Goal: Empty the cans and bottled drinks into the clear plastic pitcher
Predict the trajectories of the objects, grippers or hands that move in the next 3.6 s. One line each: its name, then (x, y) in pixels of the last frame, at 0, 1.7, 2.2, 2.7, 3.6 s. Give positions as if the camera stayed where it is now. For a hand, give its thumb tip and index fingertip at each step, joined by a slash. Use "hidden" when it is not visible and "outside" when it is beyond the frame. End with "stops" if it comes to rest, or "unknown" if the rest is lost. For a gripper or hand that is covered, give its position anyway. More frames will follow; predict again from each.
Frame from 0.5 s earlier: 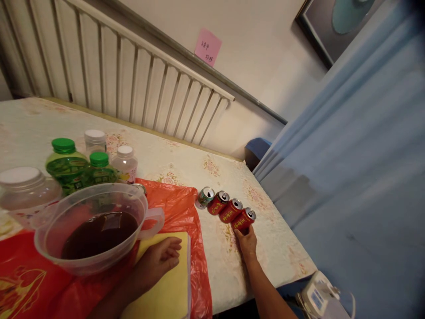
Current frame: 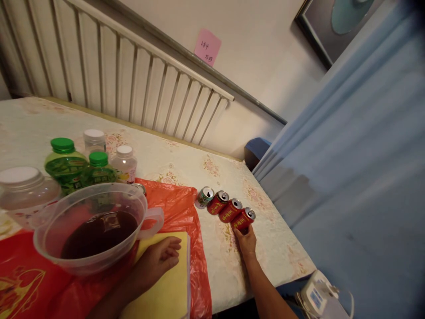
red drink can: hidden (125, 202) (169, 193) (187, 251) (180, 263)
left hand: (178, 257)/(181, 244) (174, 269)/(178, 257) (174, 266)/(179, 243) unknown
right hand: (236, 227)/(241, 223) (124, 206)/(123, 197) (166, 201)/(169, 185) (195, 262)/(196, 226) (181, 274)/(183, 240)

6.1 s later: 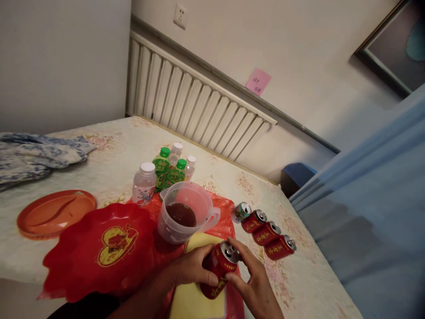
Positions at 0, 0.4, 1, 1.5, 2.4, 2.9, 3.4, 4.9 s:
red drink can: (220, 269) (219, 267) (217, 268) (213, 275) (211, 279) (208, 247) (197, 220) (200, 221)
clear plastic pitcher: (185, 214) (185, 214) (185, 214) (185, 215) (216, 198) (260, 235) hidden hidden
right hand: (226, 272)/(229, 240) (227, 271)/(230, 240) (230, 266)/(230, 239) (221, 213)/(211, 216) (250, 192)/(255, 206) (300, 225)/(310, 242) unknown

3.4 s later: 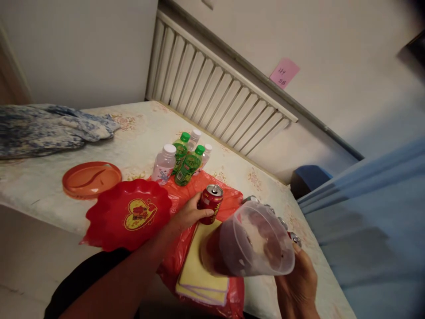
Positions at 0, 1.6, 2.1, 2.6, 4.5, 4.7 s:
red drink can: (210, 203) (213, 204) (212, 205) (213, 205) (228, 223) (229, 229)
clear plastic pitcher: hidden hidden hidden (242, 246) (281, 253) (280, 255)
left hand: (213, 212)/(212, 195) (216, 215)/(214, 195) (215, 215)/(214, 196) (215, 215)/(214, 196) (227, 238)/(231, 214) (226, 246)/(234, 220)

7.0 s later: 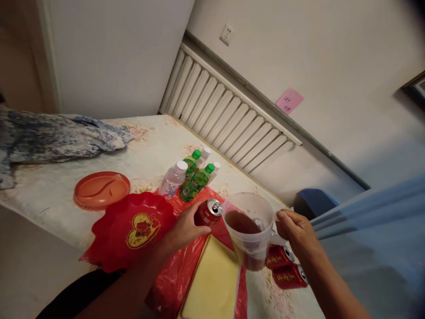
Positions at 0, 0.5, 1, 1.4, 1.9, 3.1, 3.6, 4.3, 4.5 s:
right hand: (276, 212)/(285, 230) (270, 209)/(280, 227) (269, 208)/(280, 226) (269, 207)/(280, 225) (268, 207)/(280, 223) stops

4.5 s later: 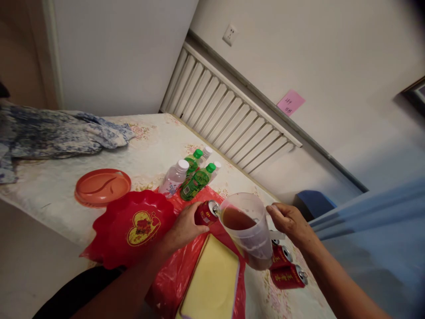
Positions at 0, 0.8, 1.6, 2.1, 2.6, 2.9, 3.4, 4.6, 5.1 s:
red drink can: (207, 214) (206, 213) (206, 213) (206, 213) (206, 214) (206, 214) (206, 212) (175, 197) (180, 240)
clear plastic pitcher: (246, 230) (247, 230) (247, 230) (247, 231) (247, 231) (247, 231) (245, 227) (215, 213) (215, 216)
left hand: (205, 227)/(206, 204) (205, 227)/(206, 204) (205, 227)/(206, 205) (204, 227)/(206, 205) (204, 227)/(206, 206) (205, 227)/(206, 205) (204, 225)/(205, 203) (183, 206)/(172, 186) (190, 252)/(175, 226)
right hand: (265, 207)/(279, 221) (265, 206)/(279, 220) (264, 207)/(279, 220) (264, 207)/(279, 220) (264, 208)/(278, 220) (264, 207)/(278, 221) (268, 208)/(278, 224) (241, 215)/(242, 228) (260, 252)/(256, 246)

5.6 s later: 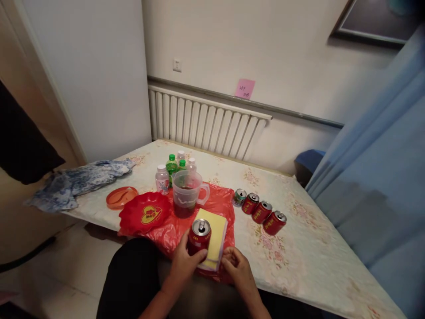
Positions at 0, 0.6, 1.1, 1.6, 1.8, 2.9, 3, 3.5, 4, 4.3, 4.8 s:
red drink can: (199, 237) (222, 262) (224, 262) (229, 258) (237, 257) (244, 260) (244, 260) (246, 259) (249, 258) (248, 260) hidden
left hand: (204, 250)/(195, 228) (230, 279)/(221, 248) (230, 279)/(224, 248) (227, 283)/(222, 248) (217, 256)/(217, 240) unknown
right hand: (221, 259)/(223, 256) (225, 279)/(222, 247) (225, 276)/(224, 247) (232, 270)/(231, 245) (238, 266)/(239, 244) (245, 264)/(247, 248) (246, 264)/(247, 248) (247, 264)/(249, 248) (251, 262)/(252, 248) (250, 264)/(251, 251) unknown

